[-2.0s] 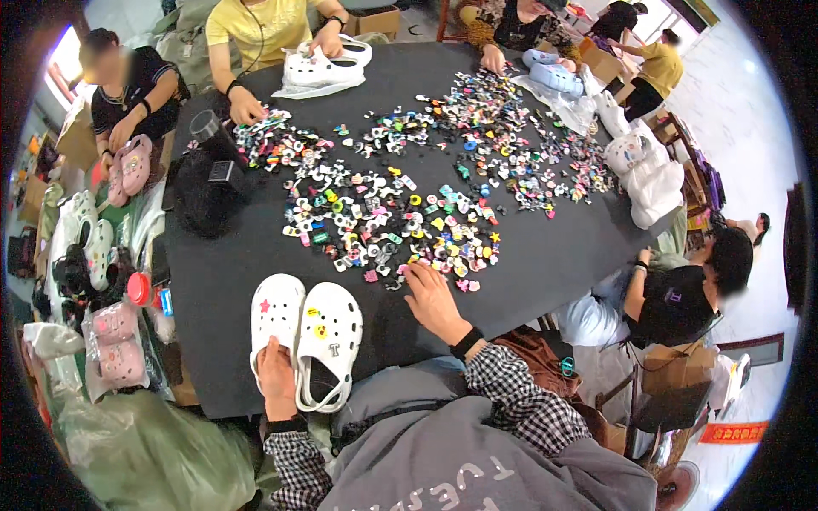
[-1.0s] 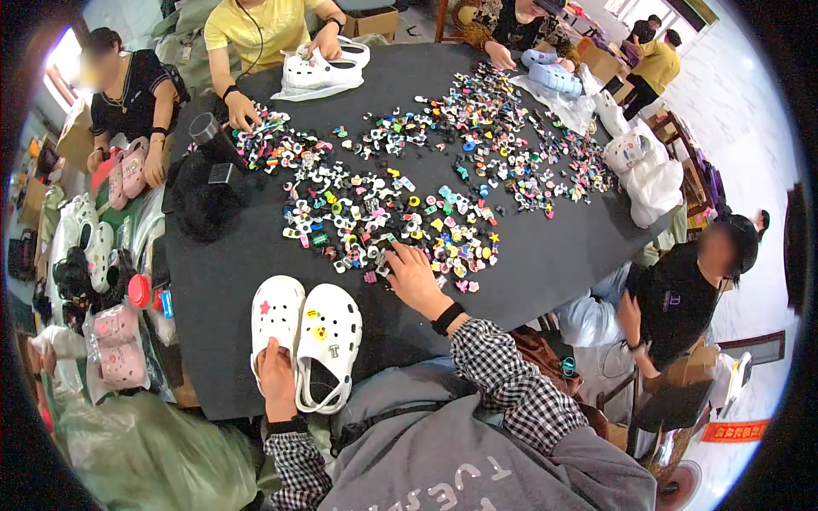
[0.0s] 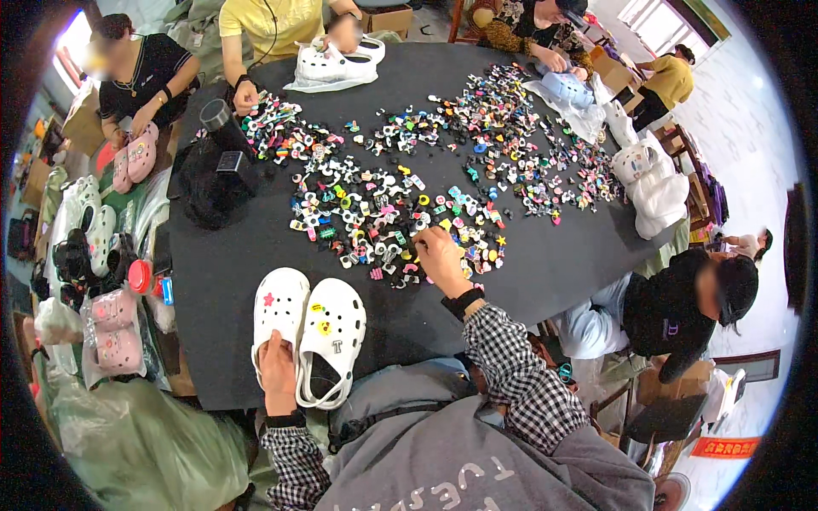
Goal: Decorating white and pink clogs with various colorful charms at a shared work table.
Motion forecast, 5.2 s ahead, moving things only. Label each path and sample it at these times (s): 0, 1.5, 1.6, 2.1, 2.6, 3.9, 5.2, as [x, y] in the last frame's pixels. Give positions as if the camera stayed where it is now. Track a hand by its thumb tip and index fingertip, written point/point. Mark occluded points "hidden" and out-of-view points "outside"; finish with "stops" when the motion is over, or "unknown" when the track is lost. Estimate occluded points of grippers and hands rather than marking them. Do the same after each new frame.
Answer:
right hand: [420, 244]/[419, 240] [424, 226]/[421, 215] [429, 225]/[424, 218] [415, 226]/[410, 221] [395, 230]/[383, 222] [371, 245]/[368, 243] [372, 250]/[378, 243]

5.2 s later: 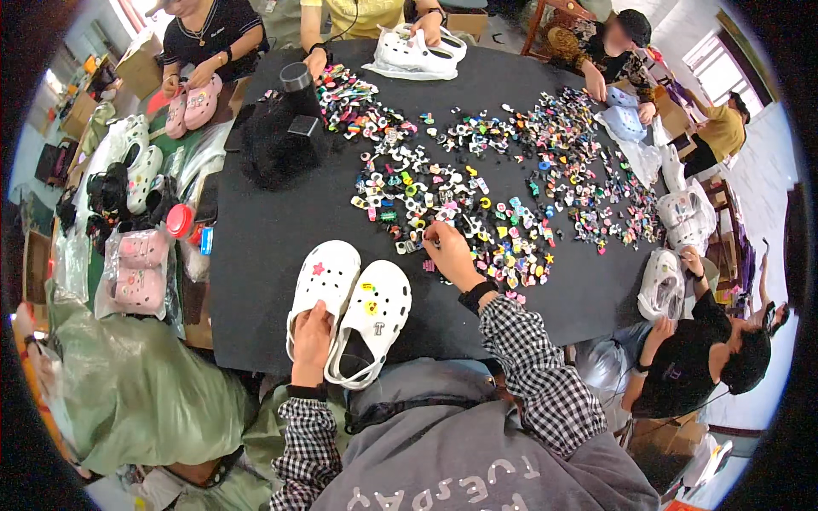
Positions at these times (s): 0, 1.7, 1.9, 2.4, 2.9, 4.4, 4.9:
left hand: [319, 304]/[327, 299] [319, 301]/[321, 285] [319, 301]/[320, 285] [314, 296]/[321, 282] [317, 301]/[317, 284] [301, 298]/[307, 290] [308, 298]/[313, 286]
right hand: [427, 242]/[433, 235] [426, 255]/[424, 243] [427, 255]/[425, 243] [431, 252]/[430, 246] [439, 247]/[438, 242] [524, 282]/[526, 274] [489, 278]/[493, 266]

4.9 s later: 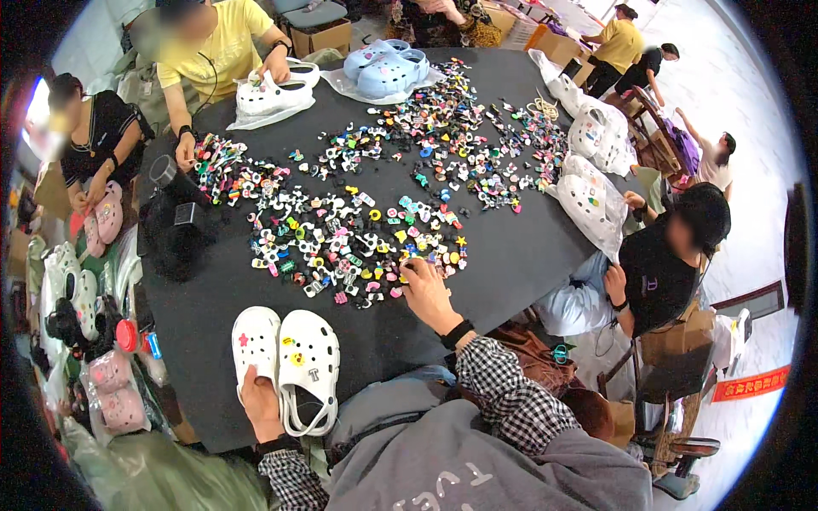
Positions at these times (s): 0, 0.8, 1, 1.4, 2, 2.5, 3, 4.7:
pink and yellow charm: hidden hidden hidden hidden [410, 267] [405, 277] [405, 284] [269, 346]
left hand: [251, 367]/[253, 354] [252, 369]/[252, 356] [252, 368]/[252, 354] [253, 368]/[252, 356] [253, 368]/[253, 354] [254, 367]/[255, 354] [259, 367]/[263, 359] [271, 364]/[267, 352]
right hand: [408, 284]/[406, 271] [435, 269]/[430, 262] [431, 273]/[426, 269] [416, 286]/[412, 279] [418, 273]/[409, 266] [406, 284]/[405, 272] [406, 289]/[405, 280] [275, 344]/[273, 335]

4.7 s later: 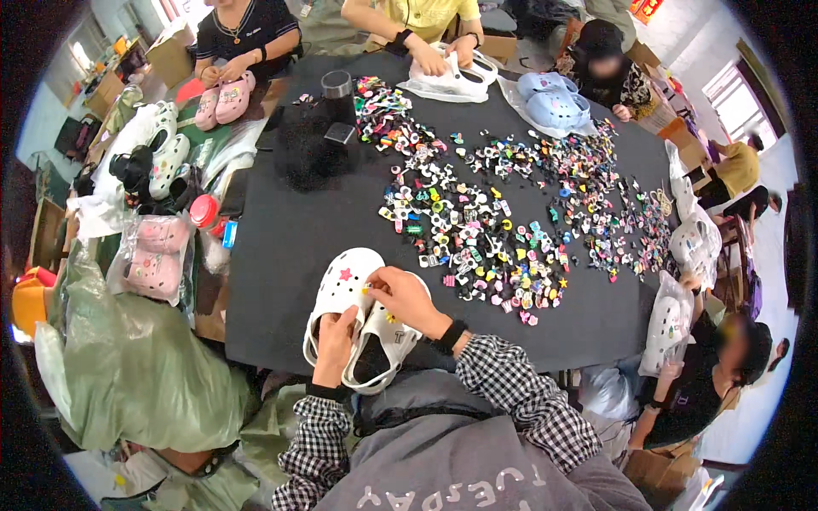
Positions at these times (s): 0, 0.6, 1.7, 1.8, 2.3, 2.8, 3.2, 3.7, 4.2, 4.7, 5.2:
pink and yellow charm: [366, 290] [453, 269] hidden hidden hidden hidden hidden hidden hidden hidden hidden
left hand: [355, 307]/[355, 295] [339, 307]/[341, 305] [337, 307]/[336, 300] [336, 307]/[336, 300] [339, 312]/[339, 305] [341, 309]/[343, 299] [348, 319]/[342, 303] stops
right hand: [373, 291]/[374, 283] [455, 272]/[462, 266] [499, 272]/[498, 270] [499, 272]/[497, 269] [501, 271]/[498, 269] [478, 201]/[473, 201] [454, 200]/[444, 189] [464, 194]/[462, 188] [463, 200]/[460, 185] [467, 200]/[463, 185] [463, 206]/[460, 197]

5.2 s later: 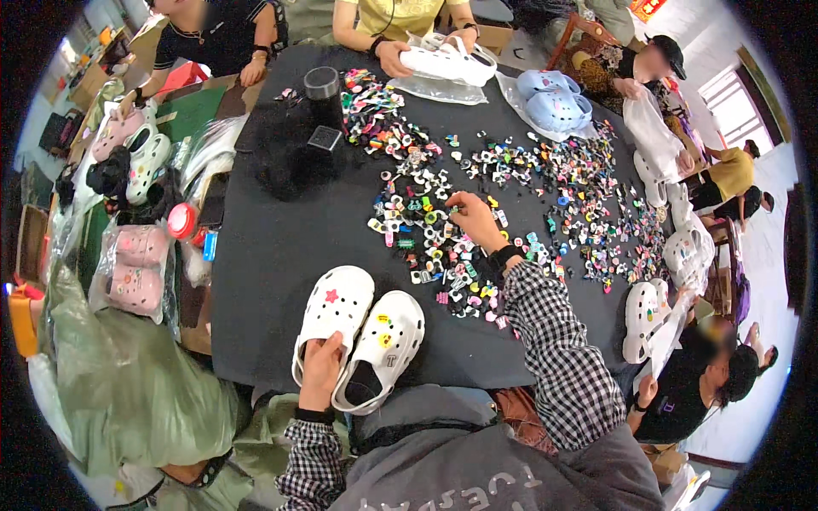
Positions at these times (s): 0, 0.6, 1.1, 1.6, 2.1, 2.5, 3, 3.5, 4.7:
small green and black charm: [455, 210] [443, 225] [403, 276] [369, 302] [349, 302] [363, 301] hidden hidden hidden
right hand: [454, 216]/[452, 205] [443, 231]/[440, 219] [406, 283]/[400, 272] [372, 309]/[366, 298] [356, 305]/[351, 295] [366, 308]/[363, 299] [430, 284]/[425, 279] [503, 232]/[501, 228] [501, 226]/[501, 224]

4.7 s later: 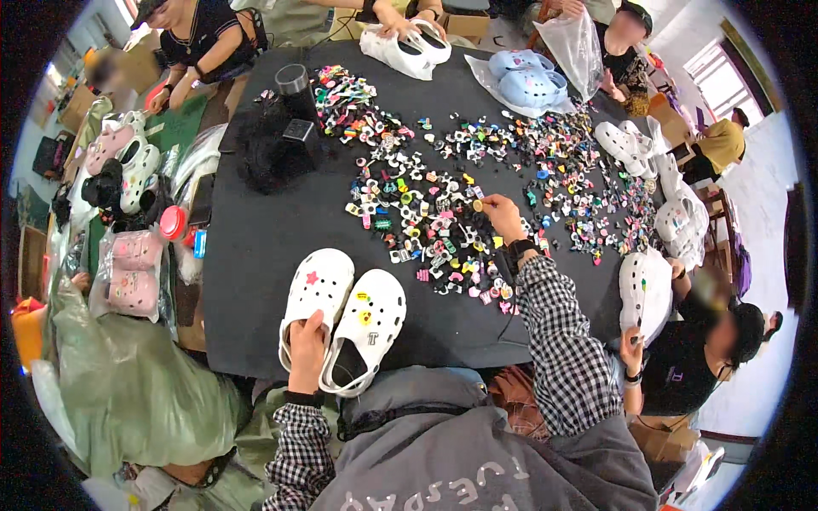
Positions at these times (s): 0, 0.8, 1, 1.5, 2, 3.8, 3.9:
round tan charm: [478, 206] [495, 217] [495, 217] hidden hidden hidden hidden
yellow charm: hidden hidden hidden hidden [479, 246] [506, 277] [507, 277]
right hand: [483, 205]/[483, 202] [503, 224]/[498, 222] [498, 240]/[500, 235] [485, 241]/[493, 237] [482, 248]/[486, 244] [503, 283]/[503, 272] [502, 283]/[502, 271]

